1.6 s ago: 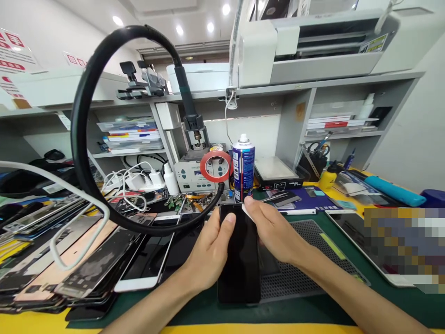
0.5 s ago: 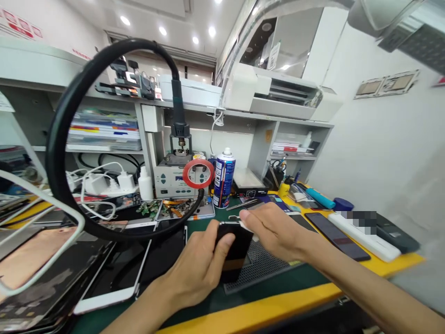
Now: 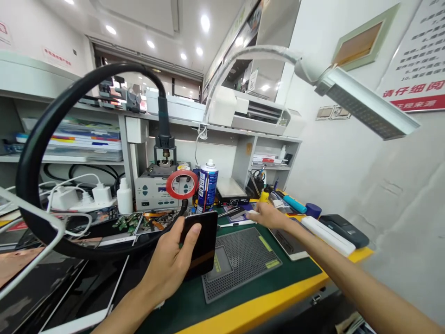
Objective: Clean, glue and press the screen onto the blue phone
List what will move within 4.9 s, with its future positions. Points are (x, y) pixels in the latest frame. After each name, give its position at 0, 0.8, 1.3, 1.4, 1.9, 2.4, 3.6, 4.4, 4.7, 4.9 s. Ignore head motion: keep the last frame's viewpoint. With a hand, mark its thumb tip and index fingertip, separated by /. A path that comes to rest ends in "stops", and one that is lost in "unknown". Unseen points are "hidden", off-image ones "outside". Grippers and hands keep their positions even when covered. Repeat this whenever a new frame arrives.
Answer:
blue smartphone: (197, 244) (204, 237) (208, 234) (205, 230) (199, 232) (197, 228) (207, 235) (192, 222) (186, 219) (183, 217)
left hand: (198, 227)/(188, 243) (193, 217)/(199, 208) (197, 202)/(226, 217) (195, 202)/(223, 219) (189, 203)/(215, 214) (185, 200)/(213, 211) (199, 208)/(221, 216) (182, 202)/(202, 211) (176, 200)/(200, 203) (172, 197)/(196, 199)

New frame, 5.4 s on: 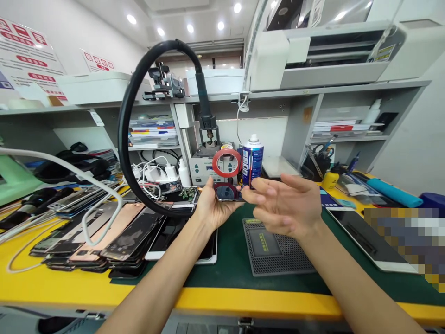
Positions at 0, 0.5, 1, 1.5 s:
left hand: (214, 177)/(235, 177) (215, 179)/(236, 176) (220, 172)/(236, 183) (230, 175)/(238, 184)
right hand: (274, 177)/(272, 194) (280, 188)/(273, 204) (262, 199)/(261, 213) (266, 204)/(261, 216)

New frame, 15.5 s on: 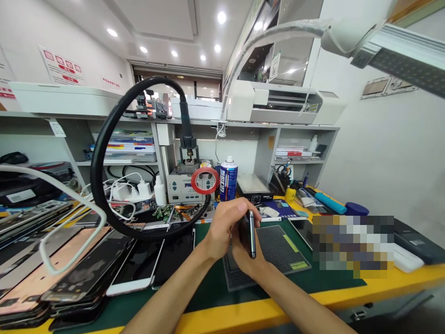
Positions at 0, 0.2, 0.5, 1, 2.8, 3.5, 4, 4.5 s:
blue smartphone: (251, 234) (252, 236) (251, 237) (260, 222) (251, 220) (255, 226) (257, 227) (256, 221)
left hand: (246, 202)/(263, 222) (249, 206)/(262, 226) (252, 207)/(255, 230) (272, 229)/(274, 207) (261, 226)/(253, 206) (268, 235)/(257, 213) (273, 238)/(259, 213) (268, 233)/(253, 204)

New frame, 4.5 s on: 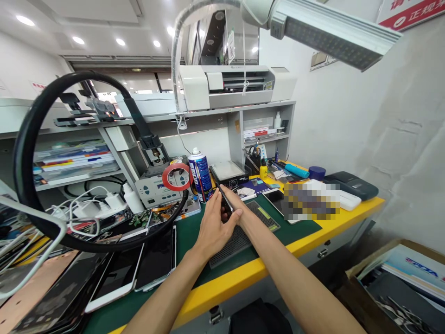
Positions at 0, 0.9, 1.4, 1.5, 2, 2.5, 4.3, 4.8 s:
blue smartphone: (227, 203) (220, 200) (218, 201) (218, 201) (217, 201) (220, 203) (217, 203) (215, 199)
left hand: (237, 211)/(223, 189) (229, 211)/(206, 180) unknown

